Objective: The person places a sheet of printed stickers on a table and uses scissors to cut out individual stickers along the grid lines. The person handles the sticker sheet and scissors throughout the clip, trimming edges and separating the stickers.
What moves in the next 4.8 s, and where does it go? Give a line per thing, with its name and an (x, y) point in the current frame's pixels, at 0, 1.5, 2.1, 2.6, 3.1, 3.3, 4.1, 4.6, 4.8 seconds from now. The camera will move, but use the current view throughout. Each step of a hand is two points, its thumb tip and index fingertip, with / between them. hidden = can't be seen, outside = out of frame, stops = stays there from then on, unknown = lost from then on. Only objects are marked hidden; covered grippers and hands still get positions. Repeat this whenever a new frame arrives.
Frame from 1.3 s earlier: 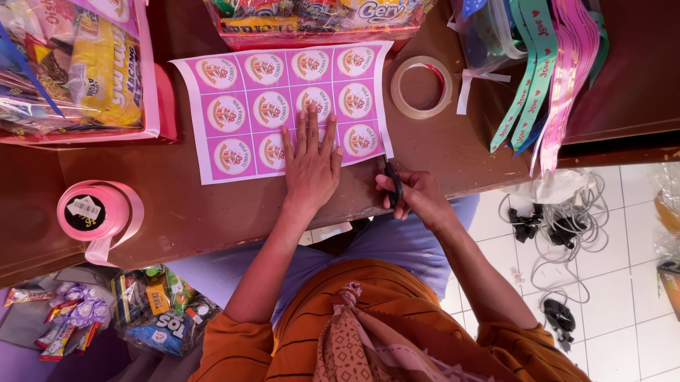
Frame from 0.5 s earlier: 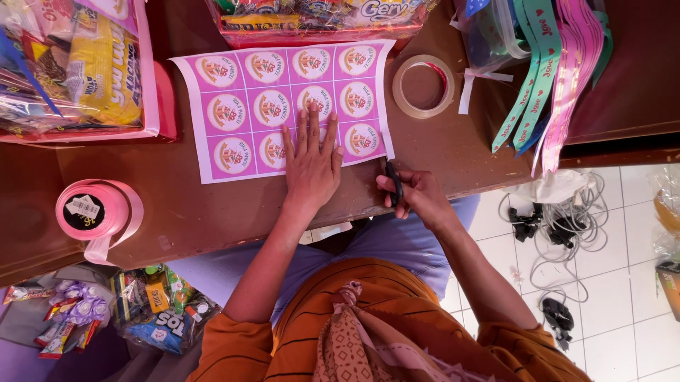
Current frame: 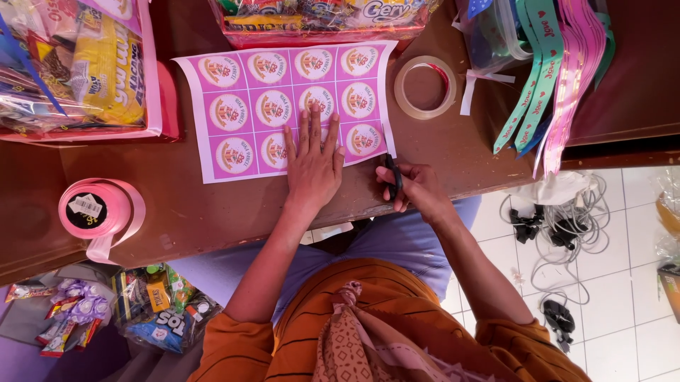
right hand: (376, 170)/(381, 184) (378, 180)/(385, 193) (378, 180)/(386, 192) (380, 183)/(386, 195) (378, 174)/(383, 185) stops

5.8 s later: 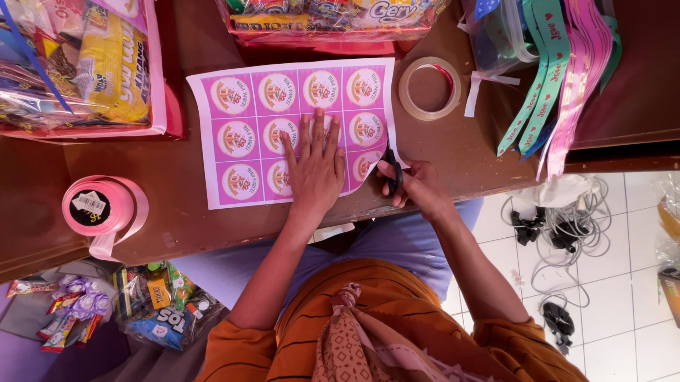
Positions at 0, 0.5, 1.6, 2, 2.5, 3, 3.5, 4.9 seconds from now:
black-handled scissors: (390, 158) (391, 159) (391, 155) (390, 153) (390, 148) (390, 152) (391, 144) (392, 137)
thin white paper strip: hidden hidden hidden hidden hidden hidden (404, 145) (404, 128)
right hand: (377, 163)/(382, 178) (377, 167)/(382, 176) (376, 161)/(384, 171) (375, 161)/(388, 165) (373, 152)/(382, 174) (375, 160)/(384, 183) (373, 149)/(383, 167) (381, 143)/(386, 161)

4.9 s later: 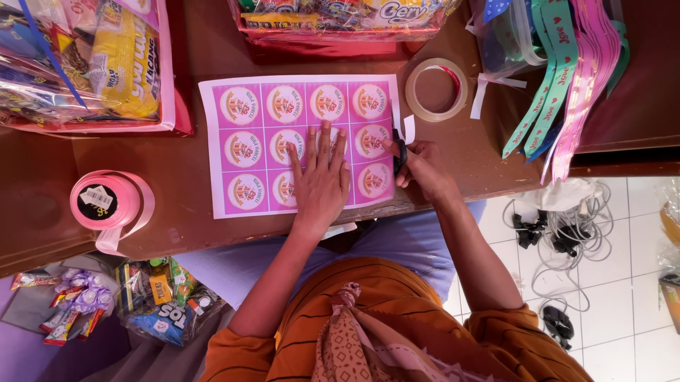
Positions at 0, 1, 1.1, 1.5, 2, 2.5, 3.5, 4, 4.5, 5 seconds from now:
black-handled scissors: (397, 138) (396, 132) (396, 132) (397, 132) (396, 125) (396, 126) (396, 118) stops
thin white paper strip: (410, 129) (408, 111) (408, 112) (410, 112) (411, 104) (416, 97) (409, 89) (419, 90) (400, 86) (404, 87)
right hand: (387, 144)/(392, 162) (383, 135)/(388, 155) (383, 135)/(389, 155) (385, 137)/(388, 155) (384, 130)/(392, 151) (384, 131)/(389, 147) (383, 123)/(387, 139) (384, 126)/(385, 137) stops

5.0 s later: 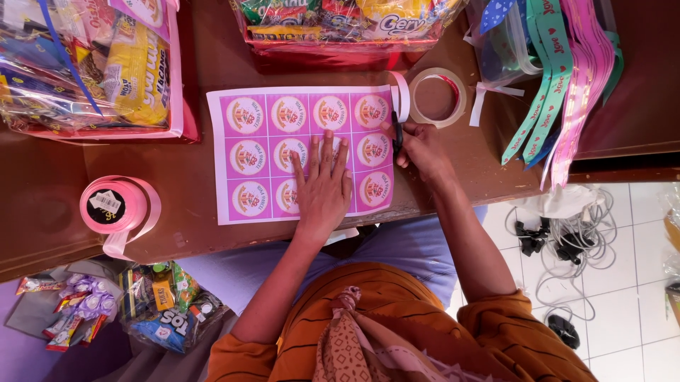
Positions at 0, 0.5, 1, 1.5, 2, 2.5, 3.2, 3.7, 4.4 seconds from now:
pink sticker sheet: (308, 154) (308, 153) (309, 154) (310, 154) (316, 152) (325, 155) (334, 161) (331, 172) (321, 103)
black-handled scissors: (395, 121) (405, 135) (442, 110) (446, 110) (511, 147) (464, 137) (384, 122) (416, 122) (417, 100)
thin white paper strip: (404, 95) (427, 110) (423, 123) (433, 156) (496, 159) (498, 165) (502, 174) stops
left hand: (345, 172)/(347, 139) (346, 171)/(347, 140) (346, 172)/(347, 140) (349, 171)/(346, 140) (367, 183)/(358, 144) (364, 196)/(371, 159) (382, 200)/(371, 156) (351, 200)/(377, 157) (371, 173)/(362, 137)
right hand: (387, 131)/(387, 139) (389, 150)/(394, 155) (428, 133)/(448, 115) (443, 137)/(454, 114) (518, 168)/(517, 142) (469, 161)/(468, 136) (388, 141)/(388, 112) (400, 128)/(411, 112) (389, 104)/(404, 96)

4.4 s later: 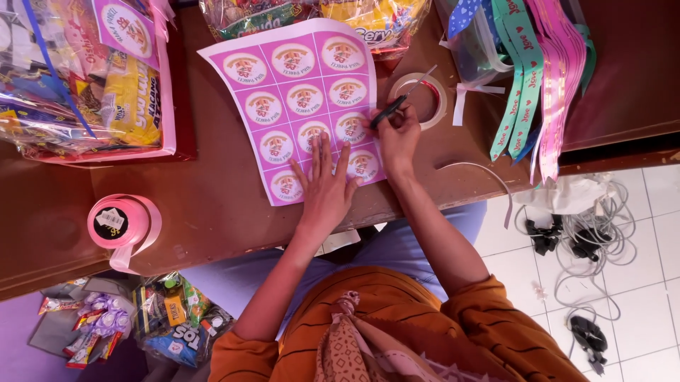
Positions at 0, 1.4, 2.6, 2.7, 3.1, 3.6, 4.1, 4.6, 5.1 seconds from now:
black-handled scissors: (397, 103) (396, 195) (381, 193) stops
left hand: (357, 176)/(346, 142) (344, 159)/(338, 129) (343, 157)/(338, 123) stops
right hand: (371, 109)/(385, 101) (389, 202)/(392, 221) (373, 200)/(376, 215) stops

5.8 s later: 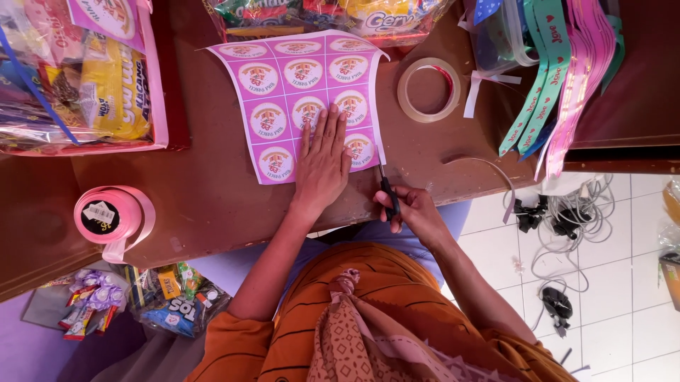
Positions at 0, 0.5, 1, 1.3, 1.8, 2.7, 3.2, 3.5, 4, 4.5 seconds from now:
black-handled scissors: (385, 184) (385, 185) (385, 185) (384, 180) (385, 180) (384, 176) (384, 176) (383, 171) stops
left hand: (347, 149)/(345, 113) (348, 149)/(345, 114) (348, 149)/(345, 114) (347, 149)/(345, 114) (344, 148)/(344, 113) (332, 148)/(325, 113) stops
right hand: (377, 195)/(378, 204) (378, 196)/(380, 205) (377, 195)/(378, 203) (375, 189)/(377, 198) (376, 189)/(378, 197) (374, 182)/(377, 194) (374, 185)/(379, 194) (371, 176)/(375, 190) stops

